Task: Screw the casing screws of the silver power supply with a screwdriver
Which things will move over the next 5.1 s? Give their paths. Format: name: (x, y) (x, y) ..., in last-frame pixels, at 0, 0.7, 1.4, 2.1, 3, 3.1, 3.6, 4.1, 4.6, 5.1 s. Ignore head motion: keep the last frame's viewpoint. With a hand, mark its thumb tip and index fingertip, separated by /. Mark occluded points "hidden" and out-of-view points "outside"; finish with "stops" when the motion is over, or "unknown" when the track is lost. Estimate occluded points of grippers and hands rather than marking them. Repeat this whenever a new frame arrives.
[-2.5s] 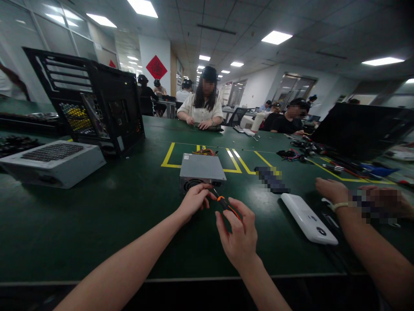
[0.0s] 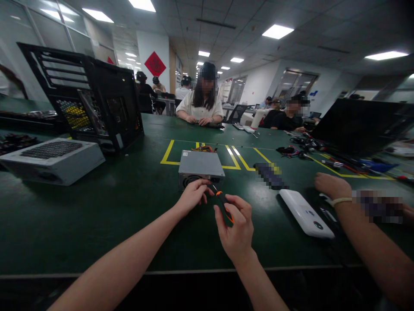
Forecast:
orange and black screwdriver: (222, 200) (223, 202) (222, 198) (224, 203) (247, 208) (247, 209) (268, 213) (269, 215) (265, 214) (265, 219)
left hand: (208, 186)/(212, 183) (207, 187)/(212, 183) (207, 187)/(212, 183) (207, 187)/(212, 183) (211, 199)/(215, 198) (211, 199)/(214, 200) (222, 203)/(221, 201) (225, 207)/(225, 206) (223, 209)/(224, 210) (220, 203)/(222, 202)
right hand: (221, 210)/(222, 205) (222, 210)/(223, 204) (218, 204)/(222, 195) (223, 210)/(221, 204) (244, 206)/(263, 206) (243, 206)/(261, 205) (275, 205)/(290, 205) (271, 205)/(285, 202) (259, 208)/(271, 203) (263, 225)/(276, 213)

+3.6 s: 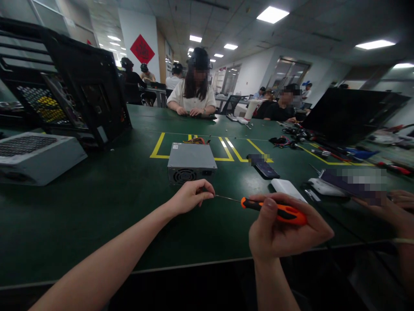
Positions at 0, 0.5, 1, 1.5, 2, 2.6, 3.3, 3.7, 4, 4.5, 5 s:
orange and black screwdriver: (260, 206) (261, 208) (256, 207) (256, 212) (251, 224) (249, 229) (243, 232) (233, 231) (230, 225) (227, 208) (225, 207)
small casing screw: hidden hidden hidden hidden (212, 196) (209, 191) (208, 190) (207, 188) (209, 184) (214, 175) (213, 176)
left hand: (213, 196)/(213, 194) (216, 200)/(216, 200) (214, 203)/(216, 204) (211, 197)/(213, 195) (211, 199)/(214, 188) (209, 192)/(212, 188) (207, 191)/(208, 187) (207, 186)/(208, 179) (208, 185)/(213, 179) stops
right hand: (267, 197)/(283, 197) (263, 198)/(277, 194) (251, 200)/(262, 195) (255, 217)/(268, 205) (247, 235)/(257, 223) (244, 241)/(250, 235) (240, 244)/(246, 239) (232, 251)/(229, 246) (230, 242)/(225, 227) (225, 220)/(221, 205) (224, 219)/(218, 206)

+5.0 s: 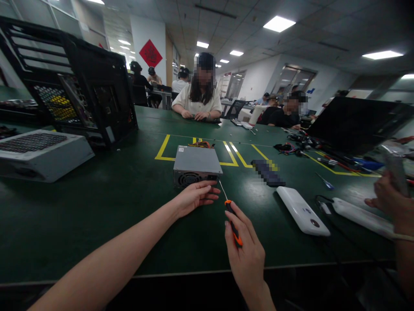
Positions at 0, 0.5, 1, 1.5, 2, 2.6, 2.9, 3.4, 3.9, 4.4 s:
orange and black screwdriver: (232, 214) (230, 211) (235, 205) (237, 206) (218, 204) (216, 197) (216, 199) (214, 200) (216, 198) (220, 197)
silver power supply with colored wires: (197, 165) (197, 165) (197, 165) (197, 165) (184, 162) stops
left hand: (212, 188)/(218, 182) (213, 187)/(217, 182) (210, 190)/(214, 179) (205, 178)/(208, 165) (189, 175)/(192, 164) (197, 183)/(200, 174) (199, 186)/(201, 176) (198, 190)/(199, 175) stops
right hand: (230, 227)/(225, 212) (228, 224)/(226, 209) (235, 213)/(236, 205) (237, 211)/(240, 208) (213, 215)/(213, 206) (214, 210)/(216, 201) (216, 210)/(218, 200) (211, 213)/(209, 209) (218, 209)/(219, 200) (219, 206)/(223, 197)

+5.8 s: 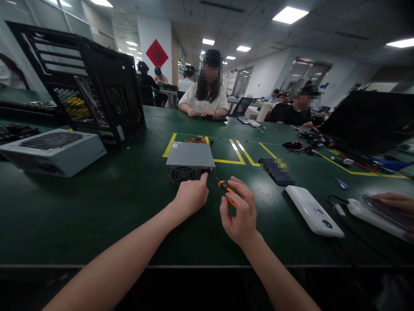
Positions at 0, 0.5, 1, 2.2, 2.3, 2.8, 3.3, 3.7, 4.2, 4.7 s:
orange and black screwdriver: (227, 191) (227, 192) (226, 190) (225, 199) (223, 200) (224, 200) (226, 201) (216, 203) stops
left hand: (205, 187)/(206, 173) (204, 187)/(206, 173) (210, 187)/(213, 178) (213, 179)/(215, 176) (212, 175)/(217, 178) (210, 178)/(215, 175) (209, 177)/(215, 175) (206, 178)/(213, 175) (204, 177)/(211, 176) (200, 175)/(207, 175)
right hand: (225, 201)/(225, 195) (227, 200)/(226, 195) (225, 201)/(225, 196) (222, 206)/(223, 201) (219, 208)/(220, 208) (220, 208)/(220, 205) (223, 209)/(223, 205) (214, 212)/(212, 209) (212, 209)/(210, 206) (212, 213)/(209, 209)

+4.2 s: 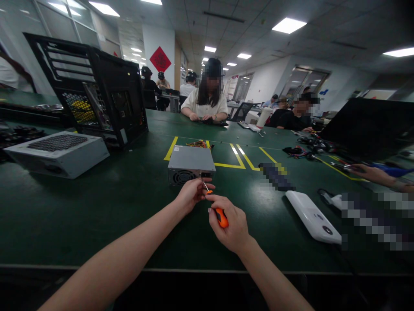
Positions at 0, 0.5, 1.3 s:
orange and black screwdriver: (215, 205) (214, 206) (243, 189)
right hand: (212, 212)/(210, 210) (212, 216)/(209, 213) (244, 190)/(247, 186)

